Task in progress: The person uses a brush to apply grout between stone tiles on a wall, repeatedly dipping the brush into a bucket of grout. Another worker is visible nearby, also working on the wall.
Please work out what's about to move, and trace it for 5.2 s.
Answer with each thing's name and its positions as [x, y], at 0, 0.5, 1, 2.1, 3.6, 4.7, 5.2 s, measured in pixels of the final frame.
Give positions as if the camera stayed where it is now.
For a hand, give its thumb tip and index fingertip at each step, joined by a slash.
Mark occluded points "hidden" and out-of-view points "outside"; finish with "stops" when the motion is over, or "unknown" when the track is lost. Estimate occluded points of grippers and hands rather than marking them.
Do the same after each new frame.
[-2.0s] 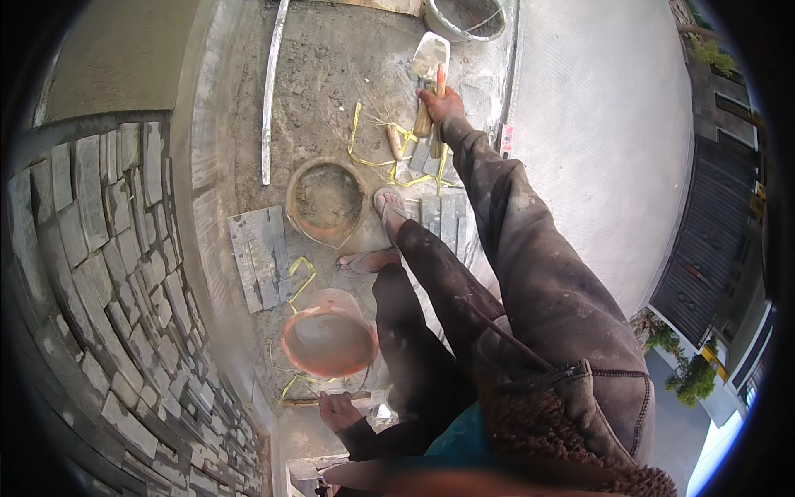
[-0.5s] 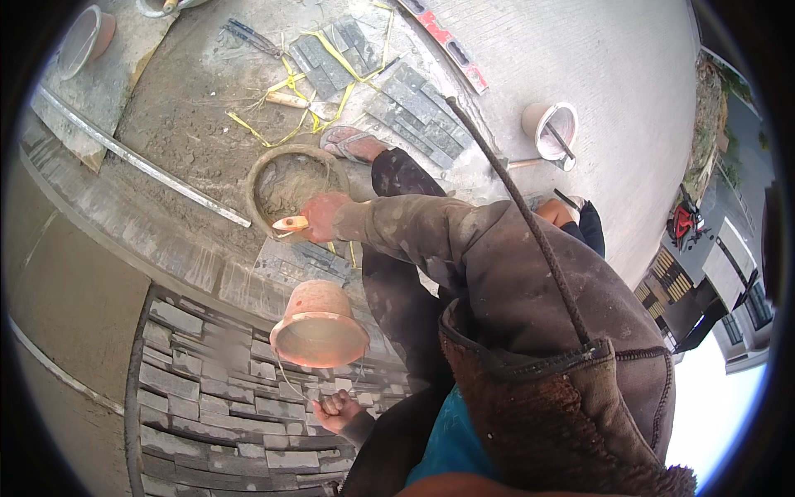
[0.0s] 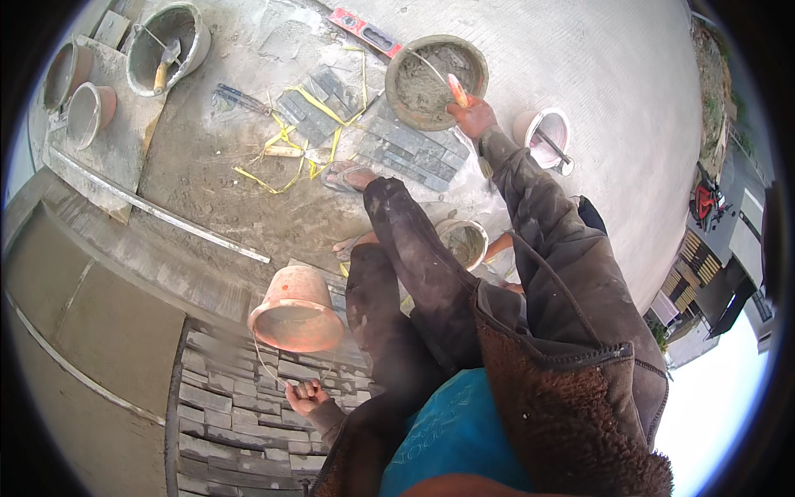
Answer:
orange plastic bucket with wire handle: [296, 316] [291, 303] [286, 351] [300, 454] [391, 436] [352, 481] [348, 473]
wooden-handled paintbrush: [458, 93] [533, 57] [279, 358] [273, 477] outside [340, 468] outside
cement-coated bucket of mortar: [436, 82] [490, 54] [318, 364] hidden hidden hidden hidden
left hand: [282, 385]/[293, 393] [283, 363]/[291, 374] [293, 404]/[299, 405] outside/[302, 496] [407, 464]/[404, 463] outside outside
right hand: [446, 106]/[451, 103] [516, 56]/[527, 59] [278, 360]/[262, 357] [281, 477]/[279, 475] outside [343, 467]/[341, 467] [334, 496]/outside

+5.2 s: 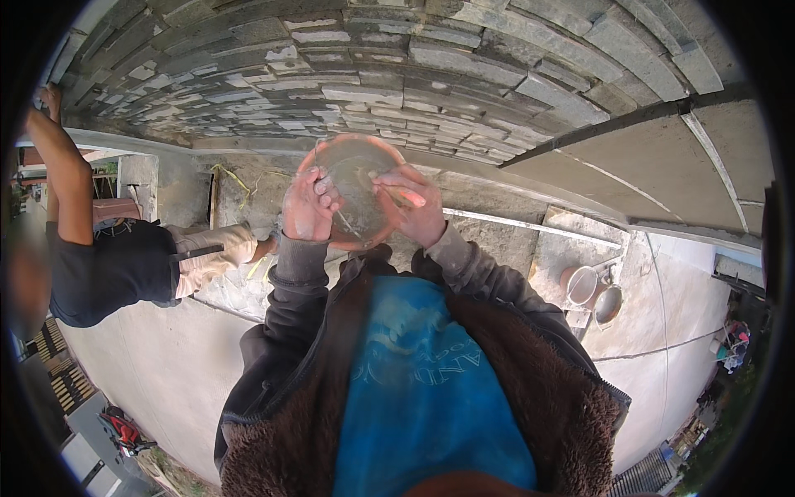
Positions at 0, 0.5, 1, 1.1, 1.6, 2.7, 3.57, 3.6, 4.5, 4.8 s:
orange plastic bucket with wire handle: [353, 190] [305, 188] [282, 193] [289, 189] [312, 180] [304, 185] [300, 185] [300, 184] [321, 185] [326, 188]
wooden-handled paintbrush: [388, 189] [416, 78] [498, 182] [444, 168] [351, 173] [494, 93] [504, 33] [491, 23] [518, 1] outside
left hand: [305, 165]/[316, 168] [262, 181]/[266, 188] [245, 178]/[253, 180] [251, 177]/[263, 178] [297, 166]/[303, 166] [263, 168]/[269, 174] [262, 167]/[268, 171] [264, 165]/[270, 170] [265, 169]/[275, 175] [279, 168]/[285, 171]
right hand: [381, 189]/[378, 176] [401, 69]/[405, 54] [497, 179]/[498, 173] [433, 168]/[442, 160] [337, 180]/[345, 172] [469, 71]/[481, 66] [506, 50]/[522, 40] [488, 38]/[504, 27] [488, 1]/outside outside

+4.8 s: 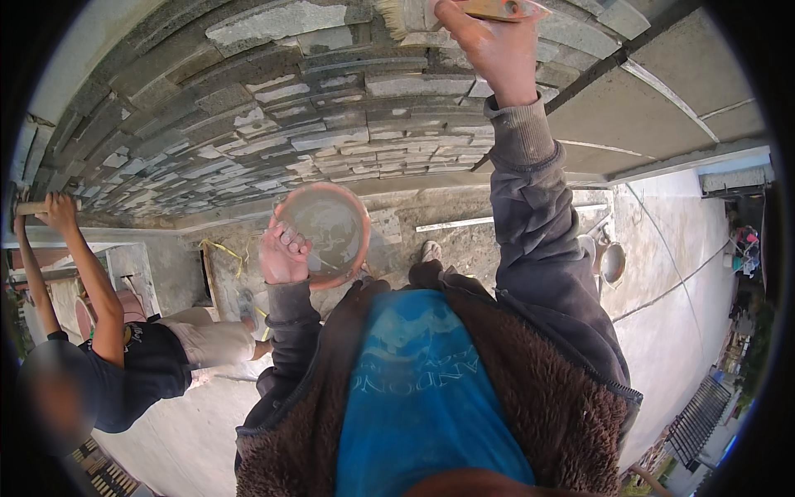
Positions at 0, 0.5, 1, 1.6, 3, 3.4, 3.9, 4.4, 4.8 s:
orange plastic bucket with wire handle: [320, 235] [327, 233] [339, 216] [313, 232] [324, 225] [348, 219] [374, 215] [392, 220] [402, 216]
wooden-handled paintbrush: [457, 11] [357, 184] [357, 226] [397, 53] outside [642, 35] [554, 2] [685, 65] [586, 68]
left hand: [272, 227]/[278, 229] [287, 218]/[295, 215] [305, 199]/[313, 198] [269, 219]/[279, 212] [264, 210]/[271, 216] [287, 198]/[301, 190] [311, 196]/[317, 203] [326, 204]/[338, 209] [336, 197]/[345, 204]
right hand: [443, 18]/outside [345, 202]/[351, 183] [353, 227]/[345, 215] [367, 50]/[357, 42] outside [604, 7]/[617, 4] outside [671, 48]/[662, 34] [583, 52]/[593, 51]

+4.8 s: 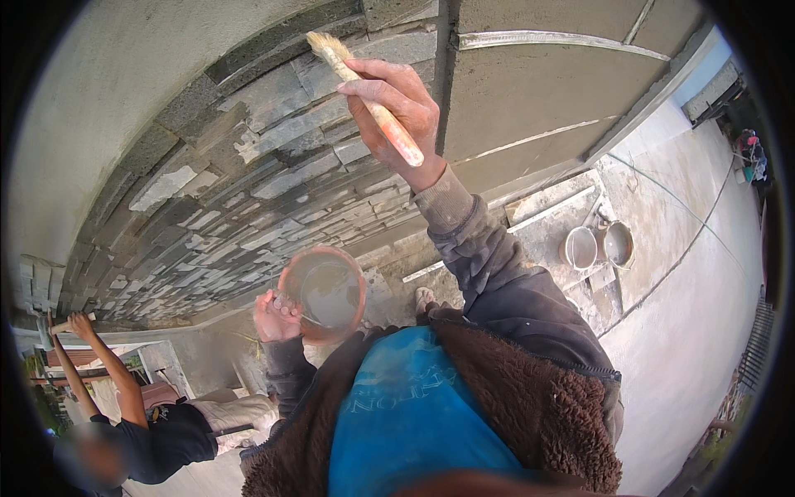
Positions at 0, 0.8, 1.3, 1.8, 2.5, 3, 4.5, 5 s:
orange plastic bucket with wire handle: [323, 292] [302, 300] [307, 290] [301, 293] [295, 298] [281, 299] [291, 298] [288, 297]
wooden-handled paintbrush: [365, 99] outside [491, 26] [489, 49] [391, 95] [315, 252] [389, 86] [430, 64]
left hand: [263, 292]/[270, 296] [252, 291]/[262, 280] [256, 281]/[260, 286] [250, 286]/[255, 290] [246, 288]/[254, 292] [244, 267]/[256, 271] [232, 282]/[241, 290] [233, 284]/[239, 290]
right hand: [359, 83]/[357, 79] outside outside [467, 40]/[481, 37] [365, 95]/[376, 89] [310, 271]/[314, 263] [376, 81]/[381, 78] [407, 56]/[415, 55]

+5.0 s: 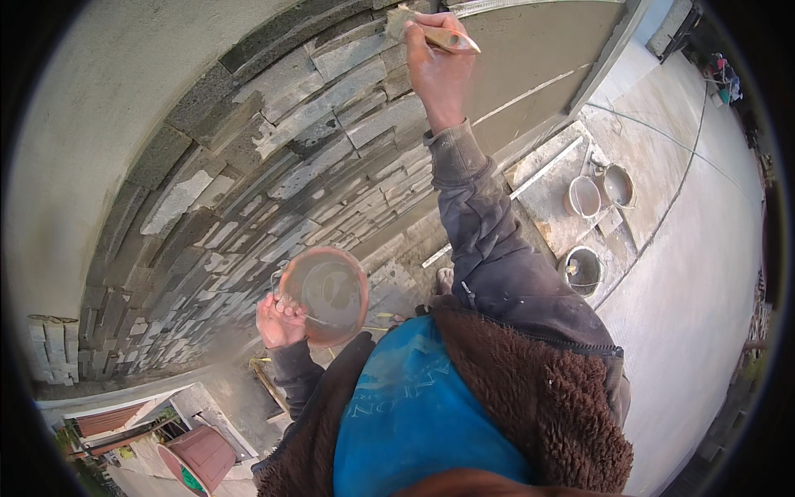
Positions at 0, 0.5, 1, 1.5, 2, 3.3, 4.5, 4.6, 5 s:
orange plastic bucket with wire handle: [324, 294] [325, 296] [313, 313] [306, 327] [305, 325] [302, 329] [318, 309] [315, 309] [317, 301]
wooden-handled paintbrush: [431, 32] [344, 81] [226, 175] [268, 108] [230, 140] [205, 234] [313, 97] [349, 94] [327, 258]
left hand: [264, 294]/[273, 298] [270, 297]/[278, 299] [265, 317]/[274, 319] [265, 324]/[272, 309] [266, 322]/[271, 323] [265, 323]/[270, 326] [273, 304]/[281, 300] [274, 303]/[281, 303] [271, 283]/[283, 284]
right hand: [410, 28]/[415, 27] [325, 74]/[334, 66] [223, 186]/[210, 178] [244, 127]/[240, 123] [218, 164]/[213, 161] [202, 238]/[193, 238] [299, 104]/[305, 88] [313, 123]/[316, 104] [335, 272]/[340, 264]

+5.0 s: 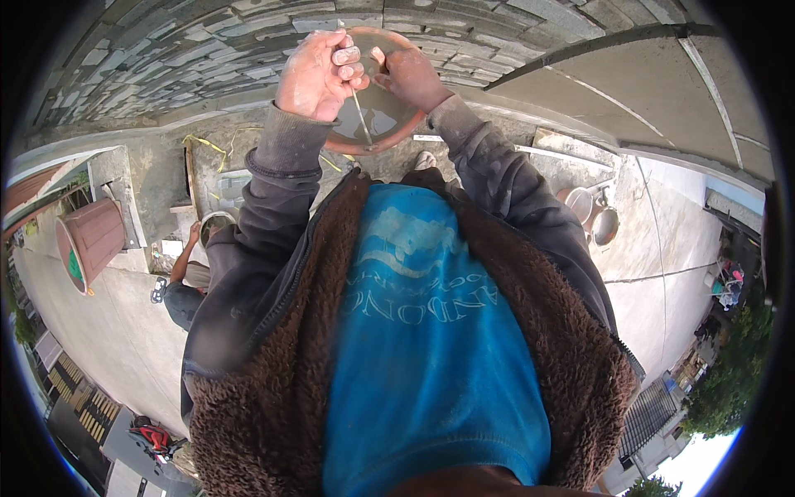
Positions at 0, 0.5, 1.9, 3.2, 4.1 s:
orange plastic bucket with wire handle: [370, 91] [397, 86] [374, 95] [384, 91] [383, 98]
wooden-handled paintbrush: [379, 61] [410, 97] [668, 61] [425, 86] [579, 7]
left hand: [331, 34]/[343, 45] [360, 36]/[366, 47] [307, 49]/[316, 59] [382, 38]/[393, 33] [316, 55]/[324, 66]
right hand: [377, 80]/[387, 76] [403, 104]/[404, 85] [664, 47]/[678, 50] [412, 80]/[410, 76] [590, 14]/[593, 9]

